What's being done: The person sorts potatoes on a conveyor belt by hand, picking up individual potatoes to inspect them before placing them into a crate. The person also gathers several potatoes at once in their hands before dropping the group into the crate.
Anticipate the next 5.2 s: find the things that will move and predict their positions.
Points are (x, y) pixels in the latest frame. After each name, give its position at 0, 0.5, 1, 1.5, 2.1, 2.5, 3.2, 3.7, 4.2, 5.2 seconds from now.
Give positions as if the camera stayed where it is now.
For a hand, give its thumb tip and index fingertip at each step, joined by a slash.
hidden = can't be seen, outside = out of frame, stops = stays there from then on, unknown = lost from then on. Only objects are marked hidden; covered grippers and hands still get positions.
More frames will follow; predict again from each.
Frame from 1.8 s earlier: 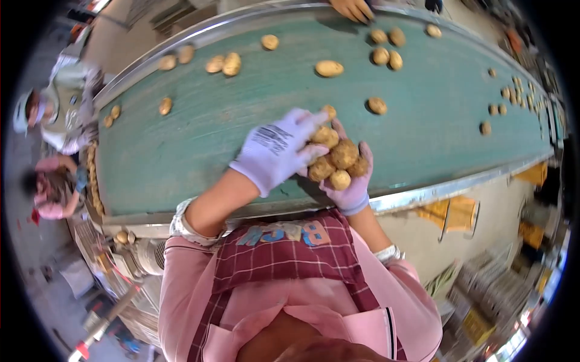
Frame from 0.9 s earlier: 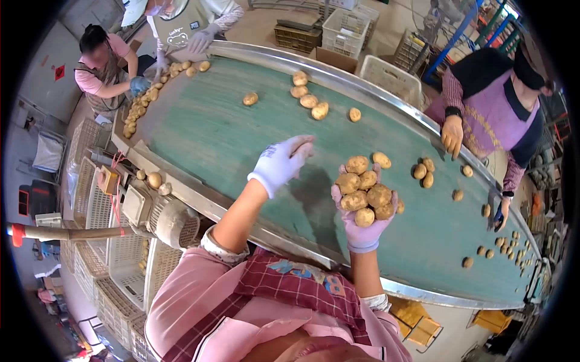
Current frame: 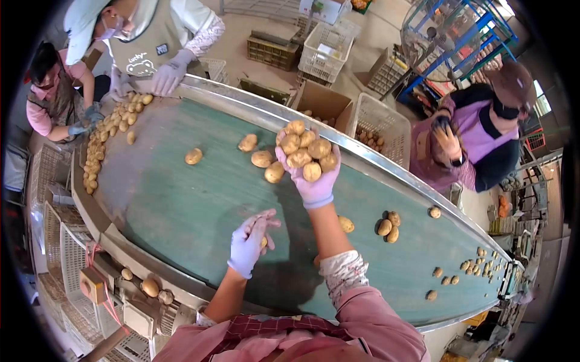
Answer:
bunch of potatoes: (306, 151) (298, 70) hidden hidden hidden hidden hidden hidden hidden hidden
small yellow potato: (263, 243) (256, 248) (272, 260) (384, 306) (441, 354) hidden hidden hidden hidden hidden
bunch of potatoes: hidden hidden hidden hidden hidden hidden hidden (475, 295) (486, 289) (489, 296)
left hand: (261, 218)/(271, 213) (250, 226)/(264, 222) (248, 249)/(263, 218) (325, 235)/(321, 214) (447, 281)/(458, 268) (454, 312)/(464, 303) (444, 300)/(448, 294) (479, 296)/(486, 291) (490, 277)/(495, 269) (496, 290)/(501, 283)
right hand: (339, 145)/(313, 126) (322, 65)/(302, 58) (371, 192)/(363, 183) (387, 296)/(378, 289) (440, 354)/(444, 349) outside (464, 263)/(465, 255) (478, 292)/(478, 286) (490, 289)/(492, 279) (494, 291)/(496, 284)

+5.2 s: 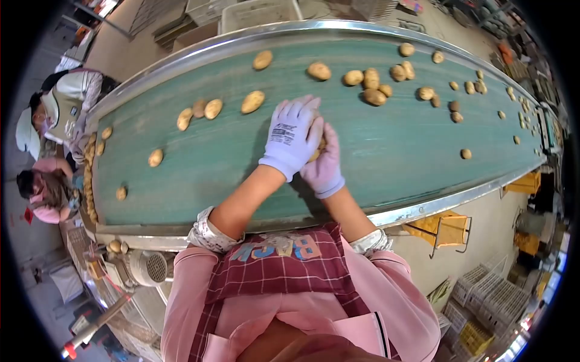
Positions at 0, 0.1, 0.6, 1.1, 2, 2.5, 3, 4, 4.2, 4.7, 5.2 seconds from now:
bunch of potatoes: (316, 149) (325, 154) (390, 130) (410, 128) (454, 136) (465, 133) (456, 137) outside (280, 7) hidden hidden
small greenish potato: (454, 86) (454, 86) (454, 86) (454, 86) (447, 85) (440, 106) (454, 149) (385, 106) (376, 102) (412, 14) hidden
small dark brown potato: (436, 100) (436, 100) (436, 100) (436, 100) (436, 100) (450, 103) (467, 144) hidden hidden hidden hidden
left hand: (320, 126)/(321, 104) (337, 126)/(337, 104) (383, 98)/(391, 89) (399, 95)/(399, 86) (446, 86)/(451, 84) (458, 111)/(451, 100) (472, 155)/(469, 135) (389, 98)/(384, 82) (381, 96)/(372, 82) (416, 95)/(403, 70) (332, 104)/(320, 91)
right hand: (325, 132)/(314, 114) (339, 129)/(323, 113) (420, 126)/(405, 103) (437, 125)/(422, 106) (479, 135)/(471, 117) (482, 132)/(474, 119) (471, 135)/(459, 122) outside outside (418, 12)/(412, 11) (427, 103)/(420, 85)

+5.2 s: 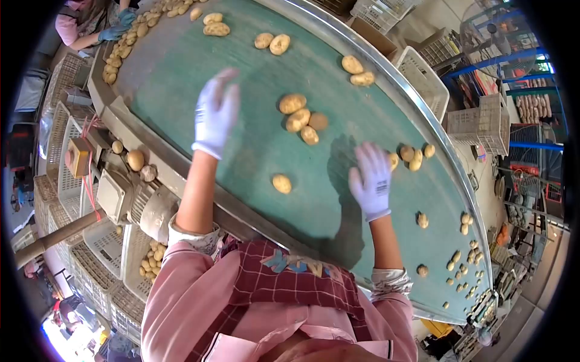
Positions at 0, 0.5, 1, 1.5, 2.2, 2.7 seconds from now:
round brown potato: (318, 120) (301, 100) (361, 200) (376, 222) hidden hidden
blemished brown potato: (422, 270) (422, 270) (422, 270) (422, 270) (422, 270) (423, 227)
left hand: (238, 89)/(238, 73) (296, 107)/(298, 84) (366, 229)/(380, 201) (389, 235)/(392, 226) (418, 217)/(426, 201) (390, 279)/(404, 277)
right hand: (357, 168)/(363, 147) (336, 214)/(345, 195) (376, 208)/(360, 193) (383, 237)/(381, 222) (391, 276)/(408, 255) (446, 266)/(452, 262)

